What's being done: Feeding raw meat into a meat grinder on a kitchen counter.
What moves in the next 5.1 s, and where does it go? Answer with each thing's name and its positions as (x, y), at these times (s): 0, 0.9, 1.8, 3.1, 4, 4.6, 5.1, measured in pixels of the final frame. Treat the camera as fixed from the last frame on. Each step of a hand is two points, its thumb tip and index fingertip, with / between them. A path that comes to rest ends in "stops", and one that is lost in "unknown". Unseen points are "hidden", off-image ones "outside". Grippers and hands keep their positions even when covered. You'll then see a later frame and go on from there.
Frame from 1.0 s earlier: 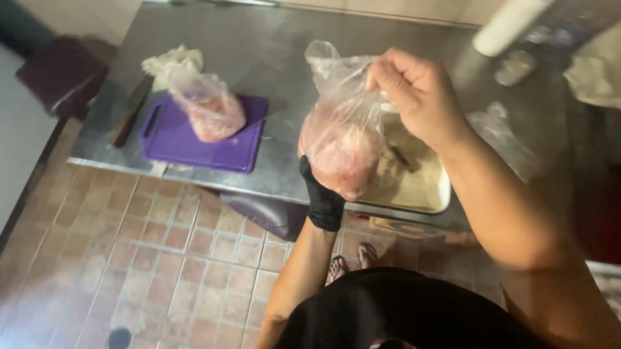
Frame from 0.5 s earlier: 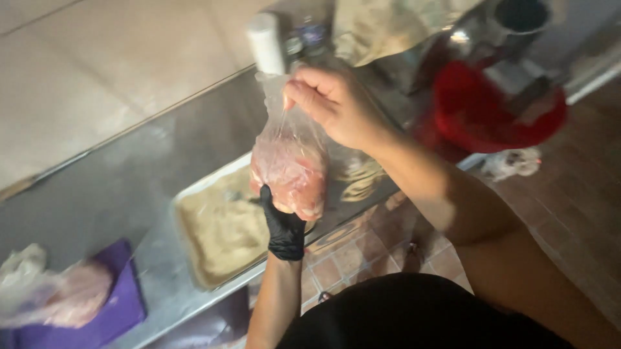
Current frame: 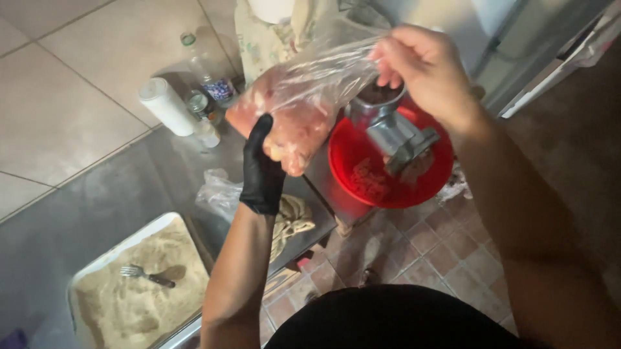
clear plastic bag of raw meat: (291, 105) (341, 40) (383, 46) (372, 61) (376, 53) (377, 58) (381, 53)
left hand: (269, 118)/(280, 102) (347, 39)/(316, 8) (368, 54)/(333, 1) (362, 45)/(359, 53) (377, 40)/(360, 21) (384, 40)/(359, 24) (374, 48)/(358, 28)
right hand: (384, 44)/(372, 59) (371, 54)/(360, 5) (396, 43)/(394, 18) (354, 14)/(354, 21) (394, 89)/(393, 63) (387, 108)/(383, 70) (390, 103)/(397, 68)

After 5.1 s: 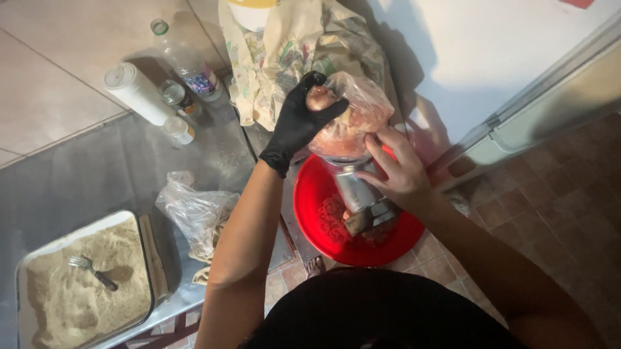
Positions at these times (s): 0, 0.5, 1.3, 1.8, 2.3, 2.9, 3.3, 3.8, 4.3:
left hand: (340, 113)/(327, 83) (354, 113)/(339, 92) (346, 137)/(312, 97) (350, 133)/(326, 109) (343, 131)/(317, 94) (344, 133)/(317, 91) (340, 130)/(315, 92) (355, 142)/(327, 86) (347, 98)/(349, 93)
right hand: (352, 172)/(365, 140) (349, 171)/(361, 148) (379, 117)/(382, 111) (385, 117)/(384, 120) (362, 170)/(376, 128) (355, 174)/(364, 140) (369, 141)/(386, 118) (363, 89)/(364, 94) (381, 99)/(377, 81)

